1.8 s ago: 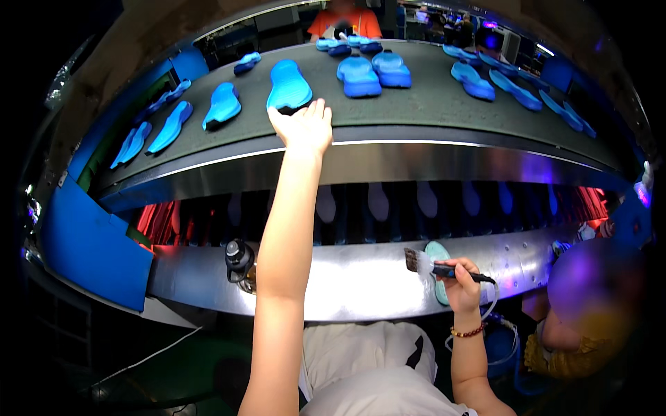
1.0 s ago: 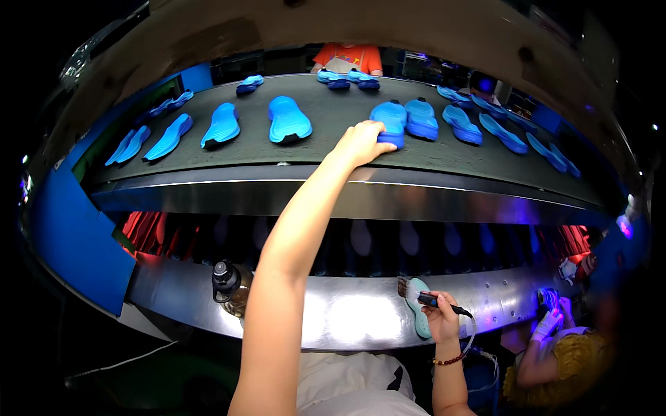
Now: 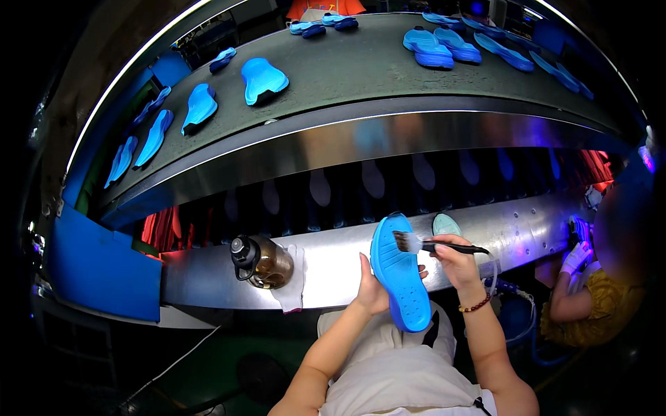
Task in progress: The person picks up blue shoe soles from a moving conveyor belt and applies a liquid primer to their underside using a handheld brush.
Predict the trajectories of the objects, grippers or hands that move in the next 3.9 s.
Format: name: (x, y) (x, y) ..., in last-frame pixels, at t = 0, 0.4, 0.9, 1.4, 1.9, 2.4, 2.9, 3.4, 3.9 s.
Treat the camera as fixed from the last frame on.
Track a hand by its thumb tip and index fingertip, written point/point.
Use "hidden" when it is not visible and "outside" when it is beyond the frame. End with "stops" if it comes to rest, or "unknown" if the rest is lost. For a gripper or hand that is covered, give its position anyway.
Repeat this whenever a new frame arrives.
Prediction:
blue shoe sole: (401, 272) (394, 270) (400, 271) (402, 264) (403, 263) (392, 249) (367, 235) (369, 230) (425, 228)
black-handled primer brush: (435, 245) (402, 257) (411, 260) (429, 248) (429, 275) (434, 261) (442, 272) (452, 276) (443, 279)
left hand: (359, 254)/(413, 253) (357, 254)/(395, 245) (359, 250)/(403, 245) (361, 239)/(403, 234) (359, 239)/(401, 233) (342, 234)/(397, 225) (319, 229)/(385, 211) (319, 222)/(380, 203) (388, 248)/(413, 239)
right hand: (441, 247)/(437, 236) (399, 260)/(398, 251) (413, 266)/(409, 257) (426, 255)/(419, 248) (427, 271)/(420, 265) (431, 268)/(425, 258) (437, 294)/(434, 281) (447, 287)/(442, 277) (443, 300)/(436, 287)

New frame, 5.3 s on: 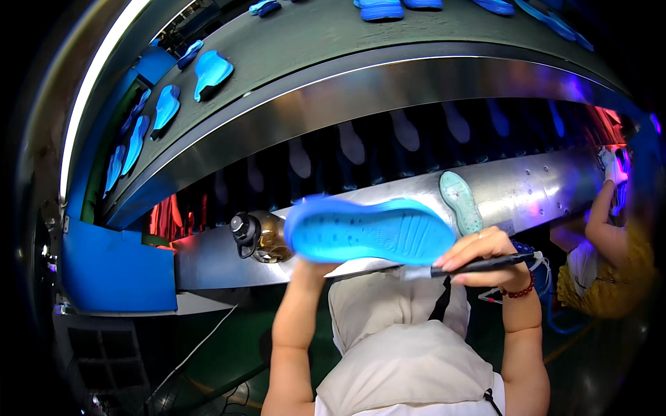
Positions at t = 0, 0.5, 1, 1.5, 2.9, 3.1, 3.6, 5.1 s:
blue shoe sole: (369, 232) (372, 234) (363, 220) (359, 203) (415, 175) (441, 216) (428, 227) (289, 31)
black-handled primer brush: (453, 268) (423, 292) (432, 254) (442, 249) (443, 284) (452, 268) (466, 240) (486, 201)
left hand: (314, 213)/(359, 207) (324, 214)/(378, 201) (305, 206)/(367, 182) (298, 187)/(367, 166) (372, 181)/(413, 180) (407, 203)/(429, 208) (405, 220)/(412, 228) (270, 54)/(297, 43)
right hand: (452, 277)/(445, 262) (416, 289)/(413, 283) (429, 264)/(423, 254) (446, 262)/(438, 251) (438, 299)/(433, 290) (452, 274)/(442, 268) (466, 252)/(455, 244) (492, 195)/(481, 194)

